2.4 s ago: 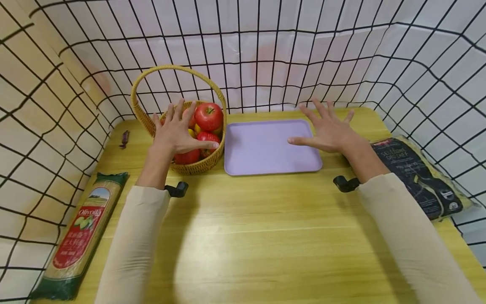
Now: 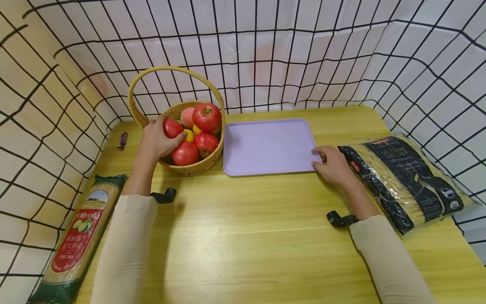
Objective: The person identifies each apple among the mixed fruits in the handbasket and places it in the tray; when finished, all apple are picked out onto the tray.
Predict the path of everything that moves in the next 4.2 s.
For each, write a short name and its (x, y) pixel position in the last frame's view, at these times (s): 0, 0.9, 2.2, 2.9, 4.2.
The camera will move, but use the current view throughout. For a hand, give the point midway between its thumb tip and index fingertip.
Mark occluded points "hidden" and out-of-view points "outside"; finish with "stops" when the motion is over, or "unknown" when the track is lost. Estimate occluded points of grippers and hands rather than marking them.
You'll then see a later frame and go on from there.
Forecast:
red apple: (172, 129) (173, 128) (203, 126) (247, 136) (250, 127)
left hand: (181, 124) (181, 124) (212, 123) (254, 134) (253, 124)

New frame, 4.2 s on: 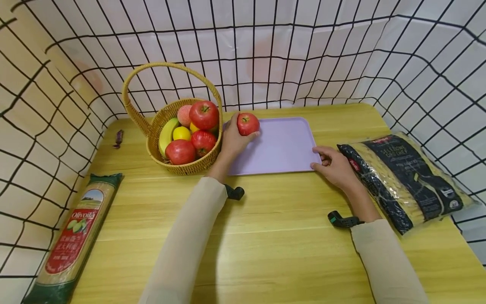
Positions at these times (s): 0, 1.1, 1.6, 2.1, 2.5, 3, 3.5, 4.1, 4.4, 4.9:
red apple: (204, 115) (204, 115) (204, 115) (204, 115) (204, 115) (205, 114) (204, 114) (205, 119) (210, 121) (240, 123)
left hand: (251, 122) (237, 128) (211, 115) (210, 113) (211, 110) (214, 111) (212, 110) (216, 115) (221, 118) (247, 122)

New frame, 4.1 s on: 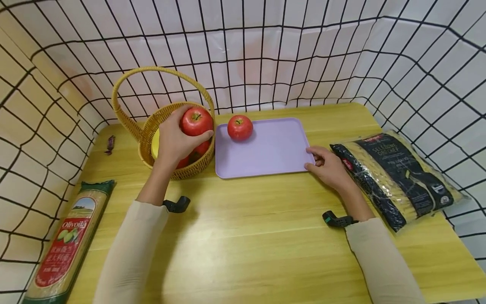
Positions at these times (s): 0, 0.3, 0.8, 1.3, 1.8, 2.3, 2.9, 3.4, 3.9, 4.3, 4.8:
red apple: (197, 122) (202, 124) (232, 126) (257, 126) (271, 124) stops
left hand: (208, 118) (213, 121) (239, 124) (265, 123) (275, 121) (275, 123) (275, 125) (262, 129) (217, 131) (191, 138) (182, 145)

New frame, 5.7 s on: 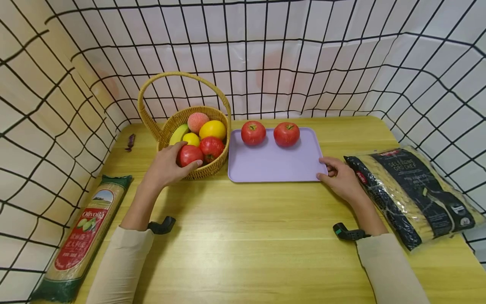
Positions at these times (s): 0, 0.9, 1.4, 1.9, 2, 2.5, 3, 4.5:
red apple: (190, 156) (189, 152) (192, 147) (215, 145) (220, 145) (249, 151) (256, 157) (256, 158)
left hand: (197, 153) (197, 148) (202, 143) (225, 142) (231, 142) (258, 149) (263, 155) (227, 146)

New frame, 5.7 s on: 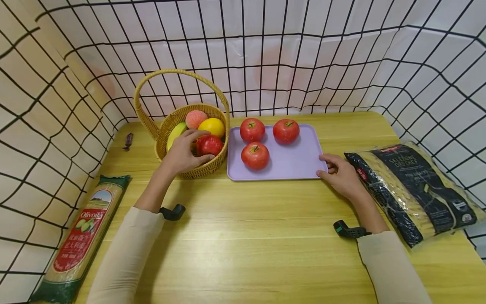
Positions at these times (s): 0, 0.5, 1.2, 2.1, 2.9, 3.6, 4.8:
red apple: (210, 146) (209, 146) (210, 147) (208, 146) (204, 140) (220, 135) (292, 148)
left hand: (216, 146) (219, 146) (219, 145) (216, 138) (215, 140) (232, 132) (297, 145)

